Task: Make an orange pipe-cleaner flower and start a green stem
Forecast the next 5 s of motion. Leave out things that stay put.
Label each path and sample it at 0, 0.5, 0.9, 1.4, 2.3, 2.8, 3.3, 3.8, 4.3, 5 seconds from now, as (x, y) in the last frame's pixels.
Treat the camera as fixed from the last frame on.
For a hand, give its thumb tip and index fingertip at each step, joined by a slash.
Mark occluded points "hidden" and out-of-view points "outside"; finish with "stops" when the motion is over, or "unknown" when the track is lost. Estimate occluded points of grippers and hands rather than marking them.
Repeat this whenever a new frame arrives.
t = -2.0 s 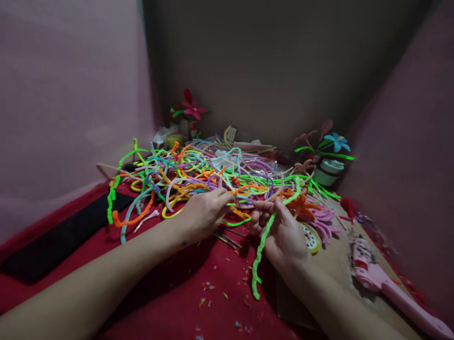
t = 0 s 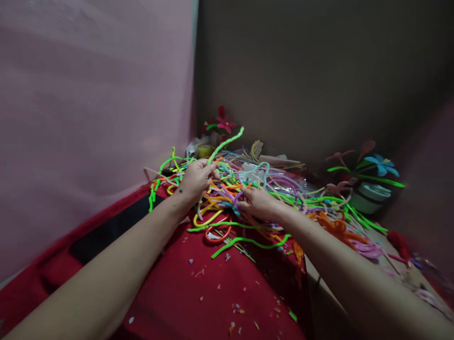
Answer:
green pipe cleaner: (211, 159) (202, 157) (204, 159) (213, 159) (230, 186) (263, 187) (282, 194) (301, 222) (302, 225) (317, 209)
green pipe cleaner: hidden hidden hidden hidden (302, 151) (266, 208) (279, 206) (305, 234) (298, 235) (284, 212)
left hand: (218, 166)/(217, 169) (206, 167)/(209, 168) (209, 167)/(211, 170) (215, 167)/(220, 170) (234, 188)/(235, 195) (256, 203)/(262, 212) (268, 209)/(272, 222) (296, 240)/(283, 255) (269, 244)/(274, 246) (255, 221)/(267, 208)
right hand: (239, 203)/(239, 195) (244, 219)/(232, 208) (243, 214)/(232, 203) (255, 192)/(252, 197) (348, 161)/(346, 160) (318, 205)/(325, 212) (316, 197)/(312, 200) (319, 192)/(319, 194) (335, 190)/(335, 190) (339, 200)/(347, 200)

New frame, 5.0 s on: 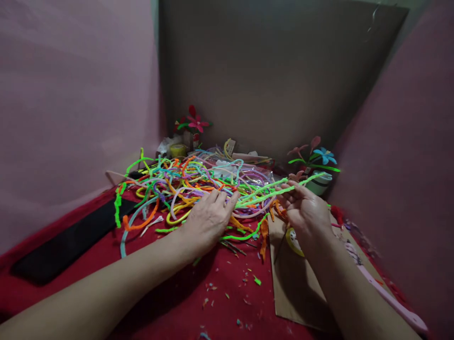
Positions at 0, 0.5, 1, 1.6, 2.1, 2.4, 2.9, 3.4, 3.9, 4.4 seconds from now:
green pipe cleaner: (273, 195) (264, 198) (256, 230) (232, 216) (225, 248) (226, 236) (239, 272) (243, 288) (244, 297) outside
green pipe cleaner: (245, 199) (240, 208) (230, 227) stops
left hand: (224, 211)/(235, 199) (242, 215)/(236, 226) (245, 262)/(241, 271) (185, 188)/(184, 189) (201, 183)/(197, 182) (201, 180)/(197, 179) (216, 179)/(215, 170) (274, 244)/(286, 255) (271, 248)/(284, 262) (270, 244)/(272, 255)
right hand: (289, 185)/(294, 185) (290, 173)/(296, 174) (279, 172)/(284, 182) (310, 211)/(309, 215) outside (271, 296)/(263, 300) (283, 235)/(276, 206) (274, 235)/(265, 210) (274, 239)/(261, 214) (275, 239)/(277, 244)

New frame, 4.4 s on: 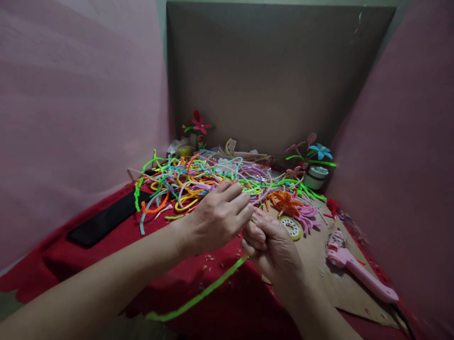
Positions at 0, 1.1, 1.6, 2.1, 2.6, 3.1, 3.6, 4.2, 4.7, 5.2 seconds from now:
green pipe cleaner: (216, 283) (247, 209) (255, 212) (247, 196) (237, 187) (230, 203) (235, 242) (233, 248) stops
green pipe cleaner: (215, 200) (215, 200) (215, 200) (215, 200) (215, 200) (215, 200) (215, 200) (218, 180) (236, 202) (239, 207)
left hand: (249, 217)/(250, 225) (203, 227)/(190, 240) (192, 220)/(184, 232) (191, 203)/(184, 214) (172, 169)/(168, 167) (177, 169)/(166, 171) (195, 186)/(192, 185) (217, 187)/(217, 192) (217, 213)/(222, 218) (221, 221)/(221, 227)
right hand: (253, 214)/(255, 218) (297, 186)/(301, 186) (314, 189)/(326, 192) (310, 187)/(312, 182) (301, 192)/(303, 194) (290, 216)/(306, 221) (290, 223)/(295, 218) (278, 208)/(278, 199) (287, 176)/(280, 178) (278, 180)/(277, 179)

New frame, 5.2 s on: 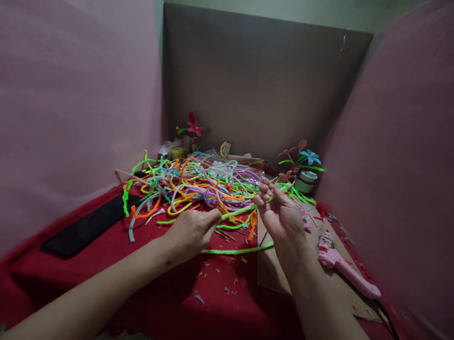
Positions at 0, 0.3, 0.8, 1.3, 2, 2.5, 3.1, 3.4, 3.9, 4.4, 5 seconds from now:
green pipe cleaner: (240, 212) (244, 253) (244, 260) (238, 253) (234, 250) (231, 249) (224, 249) (224, 248) (225, 250) (230, 253) (229, 249)
left hand: (217, 226)/(217, 232) (238, 207)/(238, 213) (246, 193)/(245, 198) (237, 198)/(238, 201) (240, 199)/(236, 203) (227, 191)/(223, 193) (232, 202)/(226, 211) (233, 200)/(224, 208) (231, 203)/(229, 206) (224, 193)/(223, 191) (236, 200)/(224, 210)
right hand: (274, 184)/(274, 183) (262, 189)/(254, 197) (245, 202)/(242, 210) (243, 203)/(248, 208) (243, 203)/(241, 209) (241, 203)/(240, 212) (234, 210)/(233, 216) (232, 212)/(230, 219) (232, 205)/(235, 212) (236, 205)/(240, 214) (230, 212)/(234, 221)

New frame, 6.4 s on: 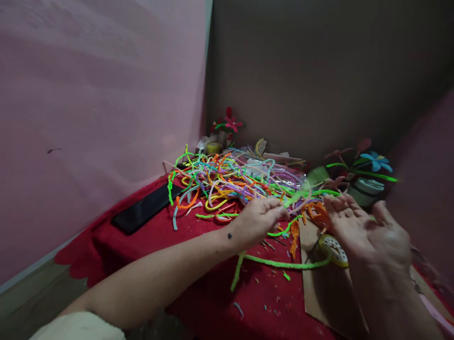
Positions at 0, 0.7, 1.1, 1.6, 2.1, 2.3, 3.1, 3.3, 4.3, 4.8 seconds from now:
green pipe cleaner: (277, 264) (277, 264) (277, 264) (277, 264) (277, 264) (277, 264) (277, 264) (277, 264) (268, 260) (297, 217)
green pipe cleaner: (287, 204) (315, 219) (310, 228) (278, 208) (268, 218) (274, 224) (274, 239) (274, 240) (265, 256) (289, 208)
left hand: (287, 212)/(289, 223) (286, 225)/(281, 236) (269, 239)/(254, 247) (237, 198)/(230, 202) (223, 178)/(223, 181) (223, 178)/(220, 182) (219, 202)/(212, 205) (219, 201)/(213, 204) (225, 221)/(225, 217) (242, 204)/(241, 196)
right hand: (375, 201)/(361, 191) (351, 195)/(351, 197) (350, 199)/(353, 199) (354, 206)/(351, 201) (347, 230)/(339, 222) (344, 229)/(339, 220) (355, 235)/(356, 236) (355, 229)/(352, 235) (280, 257)/(277, 264) (298, 228)/(295, 234)

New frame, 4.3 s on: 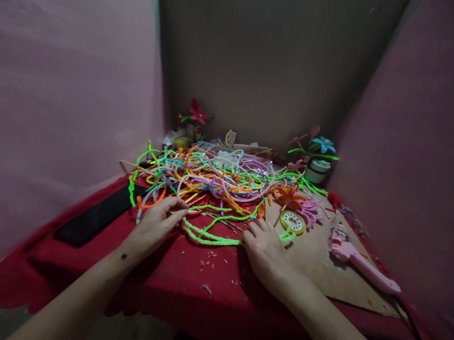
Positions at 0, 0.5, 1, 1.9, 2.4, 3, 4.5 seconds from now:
green pipe cleaner: (236, 243) (247, 199) (237, 191) (238, 190) (234, 193) (237, 196) (240, 198)
green pipe cleaner: (234, 240) (243, 192) (233, 186) (229, 181) (231, 191) (237, 193) (236, 191)
left hand: (191, 214)/(189, 211) (203, 195)/(202, 187) (241, 178)/(234, 184) (230, 184)/(231, 187) (233, 193)/(231, 194) (231, 187)/(231, 185) (234, 195)/(236, 199)
right hand: (247, 239)/(245, 245) (251, 208)/(248, 214) (235, 183)/(233, 187) (238, 190)/(238, 193) (233, 194)/(233, 198) stops

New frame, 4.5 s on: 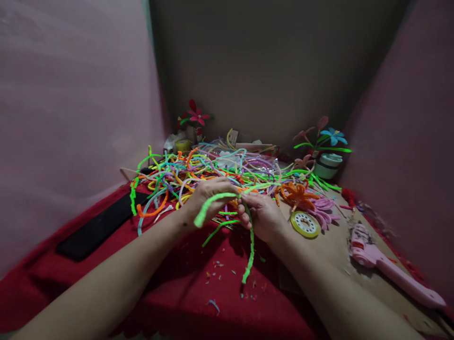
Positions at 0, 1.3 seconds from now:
right hand: (240, 196)/(241, 202) (232, 201)/(234, 207)

